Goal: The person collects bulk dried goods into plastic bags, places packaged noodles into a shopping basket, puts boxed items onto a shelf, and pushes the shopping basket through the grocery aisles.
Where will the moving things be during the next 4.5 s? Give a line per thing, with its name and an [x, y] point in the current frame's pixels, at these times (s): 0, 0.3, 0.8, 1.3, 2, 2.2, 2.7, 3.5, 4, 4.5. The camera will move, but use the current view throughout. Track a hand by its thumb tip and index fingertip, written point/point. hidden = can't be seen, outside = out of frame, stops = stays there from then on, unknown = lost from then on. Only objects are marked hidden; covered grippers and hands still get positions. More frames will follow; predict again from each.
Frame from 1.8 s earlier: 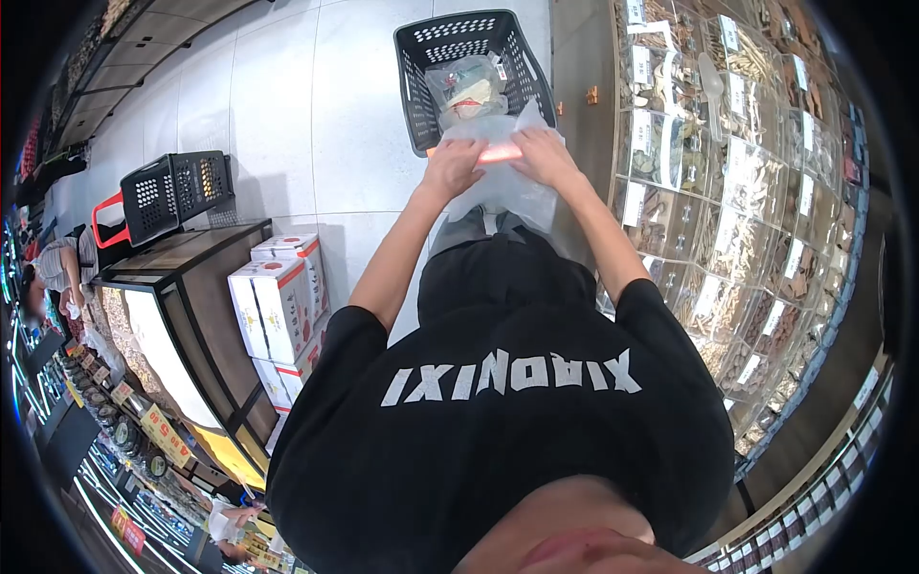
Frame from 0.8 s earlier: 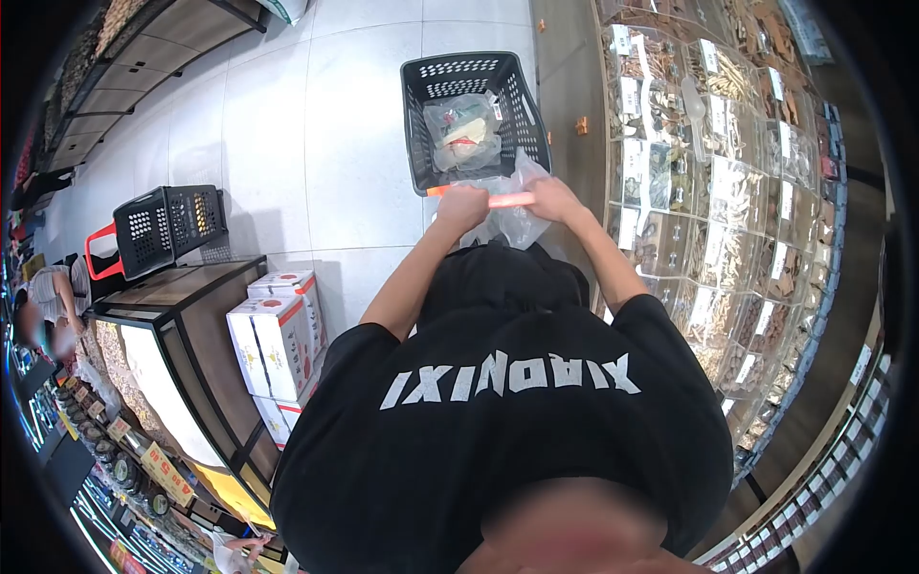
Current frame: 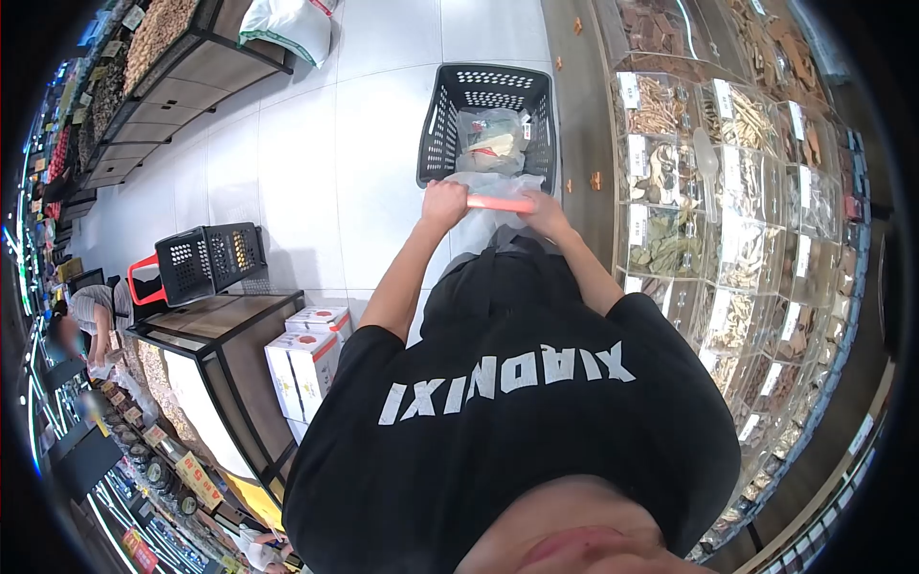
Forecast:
black shopping basket with orange handle: [490, 129] [498, 106] [494, 78] [484, 40] outside outside outside outside outside outside
empty clear plastic bag: [495, 210] [502, 176] [495, 139] [494, 98] [511, 29] [510, 12] outside outside outside outside
printed plastic bag of dried noodles: [490, 142] [502, 116] [494, 85] [475, 46] outside outside outside outside outside outside
left hand: [471, 201]/[460, 198] [467, 173]/[455, 172] [460, 144]/[458, 145] [477, 100]/[471, 104] [491, 19]/[482, 22] [491, 3]/[484, 6] outside outside outside outside
right hand: [517, 211]/[519, 195] [527, 189]/[538, 164] [490, 160]/[497, 150] [501, 107]/[513, 107] [512, 27]/[524, 25] [511, 8]/[523, 8] outside outside outside outside

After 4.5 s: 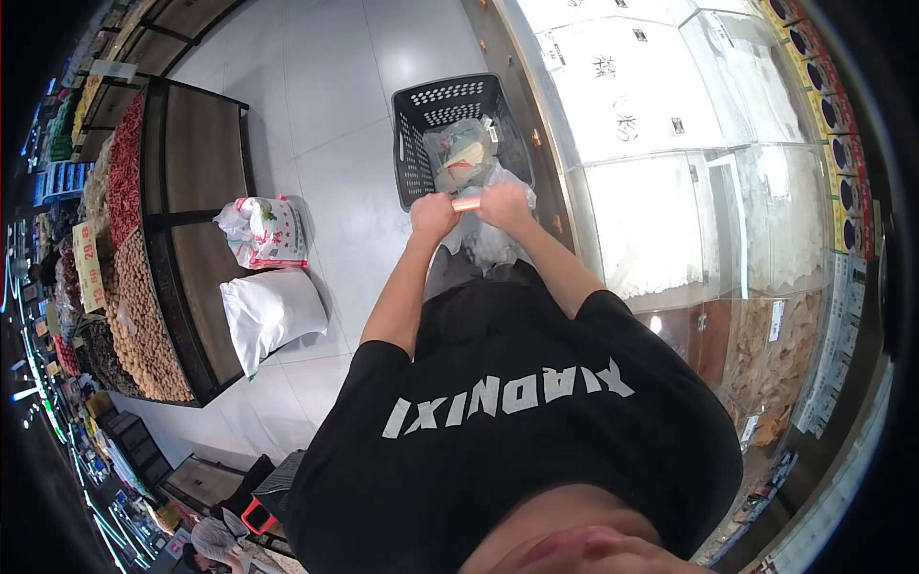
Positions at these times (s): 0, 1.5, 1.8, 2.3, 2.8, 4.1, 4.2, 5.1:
black shopping basket with orange handle: [458, 142] outside outside outside outside outside outside outside
empty clear plastic bag: [488, 222] [435, 1] outside outside outside outside outside outside
printed plastic bag of dried noodles: [461, 154] outside outside outside outside outside outside outside
left hand: [457, 207]/[448, 210] outside outside outside outside outside outside outside
right hand: [485, 207]/[492, 204] outside outside outside outside outside outside outside

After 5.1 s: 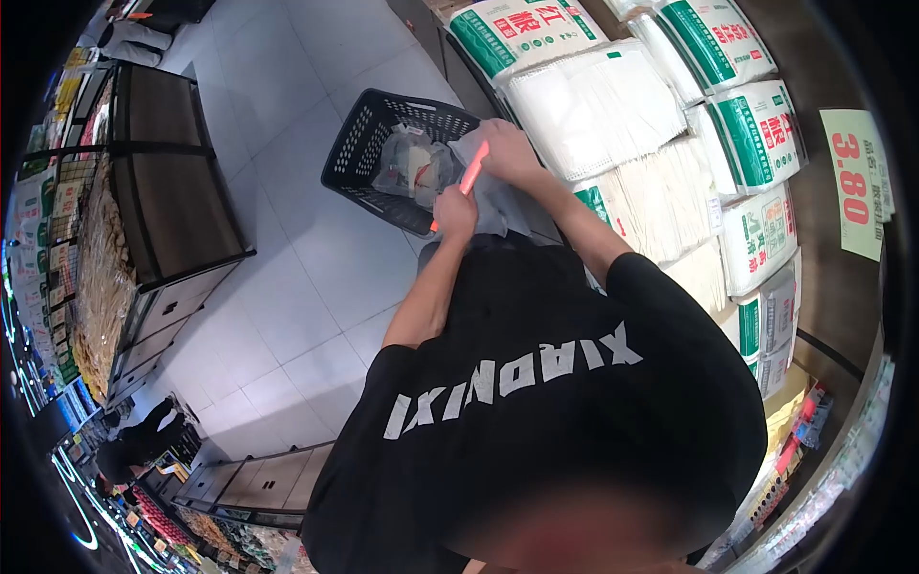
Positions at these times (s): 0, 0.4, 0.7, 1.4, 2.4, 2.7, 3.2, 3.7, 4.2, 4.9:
black shopping basket with orange handle: [402, 161] [411, 167] [417, 171] [433, 188] stops
empty clear plastic bag: [485, 179] [476, 125] [483, 121] [499, 129] stops
printed plastic bag of dried noodles: [414, 165] [417, 169] [420, 165] [401, 165] [416, 172] [397, 165] [390, 39] [536, 3] [540, 8] [520, 19]
left hand: [469, 189]/[460, 193] [521, 173]/[509, 168] [485, 203]/[479, 202] [387, 224]/[392, 230] [404, 201]/[398, 199] [379, 193]/[377, 195] [301, 91]/[287, 106] outside/[461, 4] [505, 22]/[469, 28] [484, 53]/[457, 51]
right hand: [484, 157]/[485, 134] [495, 139]/[507, 139] [505, 125]/[514, 127] [448, 187]/[455, 183] [452, 171]/[455, 171] [431, 154]/[436, 156] outside outside [601, 7]/outside [616, 12]/outside

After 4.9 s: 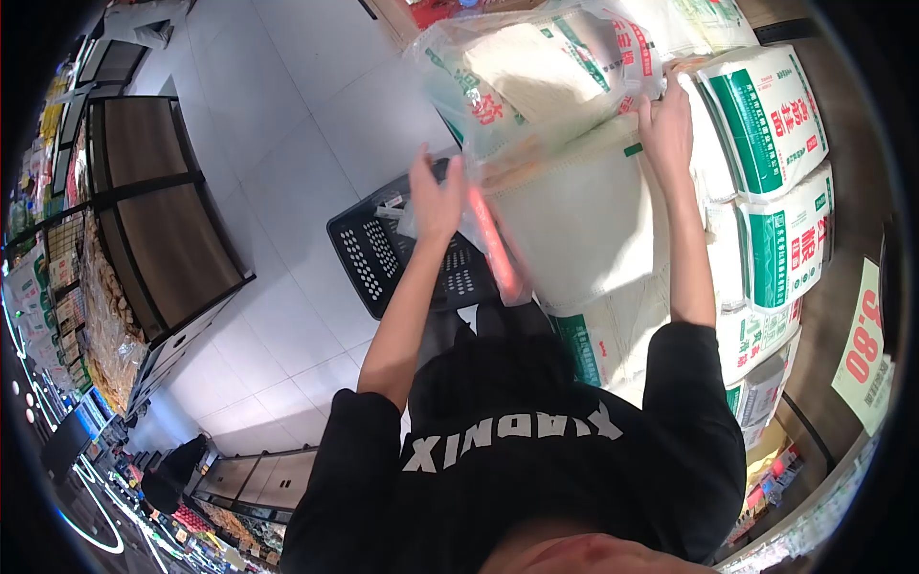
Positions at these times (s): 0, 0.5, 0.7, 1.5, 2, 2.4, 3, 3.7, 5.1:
black shopping basket with orange handle: [409, 247] [413, 242] [412, 241] [380, 248] [412, 255] [418, 284] [431, 302] [470, 351] [522, 431]
empty clear plastic bag: [488, 241] [466, 215] [464, 219] [418, 350] [398, 387] [375, 393] [342, 373] [383, 366] [492, 448]
clear plastic bag of white granules: [408, 218] [381, 247] [371, 272] [346, 344] [415, 373] hidden hidden [420, 439] [514, 501]
left hand: [457, 160]/[424, 148] [516, 276]/[507, 261] [514, 294]/[502, 274] [391, 394]/[392, 378] [374, 400]/[369, 390] [344, 410]/[338, 402] [316, 369]/[317, 366] [412, 366]/[416, 363] [508, 473]/[518, 468]
right hand: [648, 95]/[666, 73] [476, 272]/[497, 244] [477, 279]/[497, 253] [427, 373]/[420, 363] [406, 407]/[407, 401] [364, 423]/[369, 415] [320, 395]/[328, 391] [377, 397]/[381, 391] [487, 478]/[481, 474]

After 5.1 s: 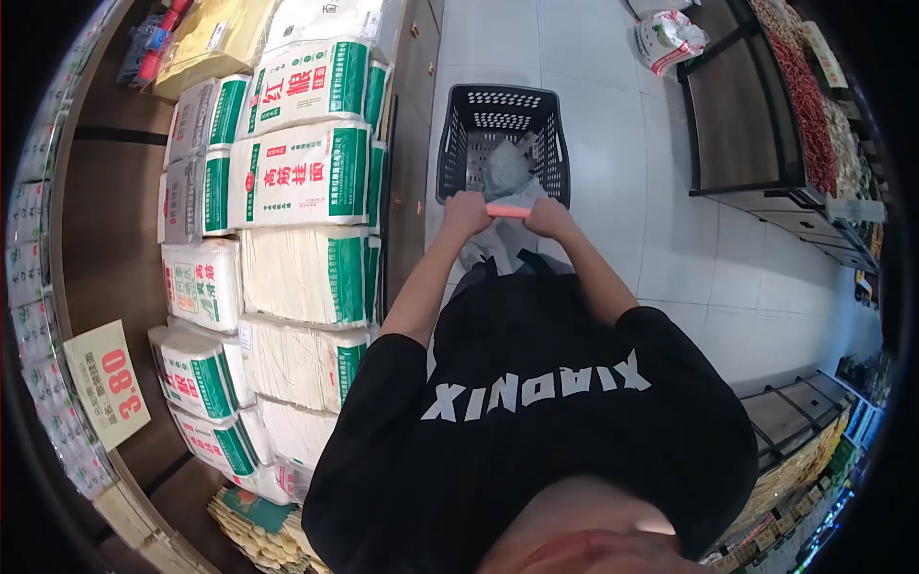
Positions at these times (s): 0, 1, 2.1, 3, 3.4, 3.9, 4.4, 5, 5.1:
black shopping basket with orange handle: [503, 148] [500, 58] outside outside outside outside outside outside outside
empty clear plastic bag: [505, 237] [501, 101] outside outside outside outside outside outside outside
clear plastic bag of white granules: [505, 168] [502, 93] [498, 21] outside outside outside outside outside outside
left hand: [491, 218]/[478, 211] [491, 69]/[479, 72] outside outside outside outside outside outside outside
right hand: [528, 219]/[538, 218] [524, 69]/[536, 75] outside outside outside outside outside outside outside

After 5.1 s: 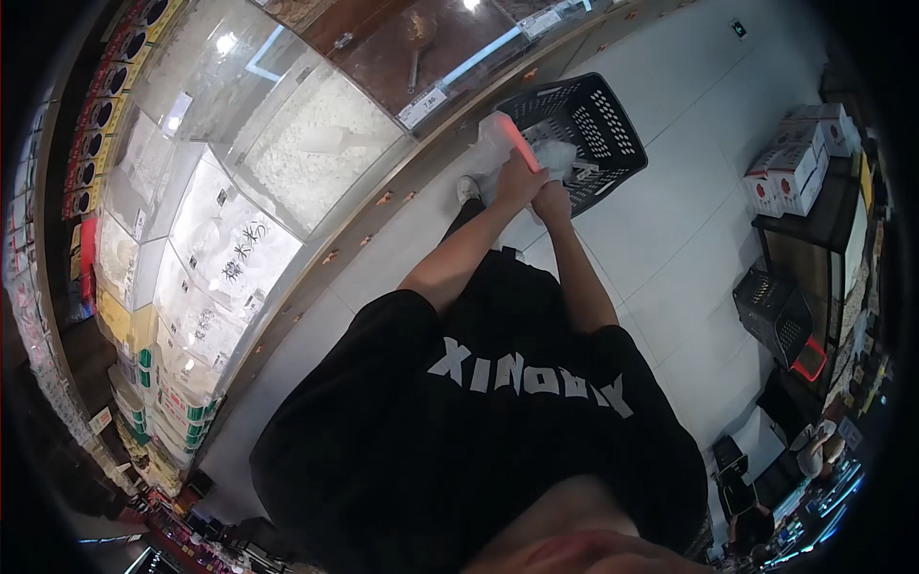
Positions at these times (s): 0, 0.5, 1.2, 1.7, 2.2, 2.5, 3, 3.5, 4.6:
black shopping basket with orange handle: [572, 143] [590, 156] [561, 160] stops
empty clear plastic bag: [498, 148] [528, 97] [531, 89] [517, 86] stops
clear plastic bag of white granules: [554, 158] [564, 172] [531, 171] [529, 170] [529, 170] [529, 170] [529, 170] [535, 170] [604, 171]
left hand: [550, 170]/[521, 158] [549, 119]/[539, 104] [529, 67]/[531, 55] [517, 219]/[501, 208] [517, 236]/[504, 240] [539, 204]/[534, 210] [530, 160]/[518, 158] [525, 163]/[521, 165] [633, 189]/[635, 200]
right hand: [536, 181]/[545, 193] [525, 145]/[534, 150] [568, 218]/[568, 231] [595, 248]/[596, 258] [596, 222]/[597, 231] [592, 213]/[594, 221] [555, 176]/[557, 180] [530, 170]/[529, 165] [608, 204]/[615, 156]

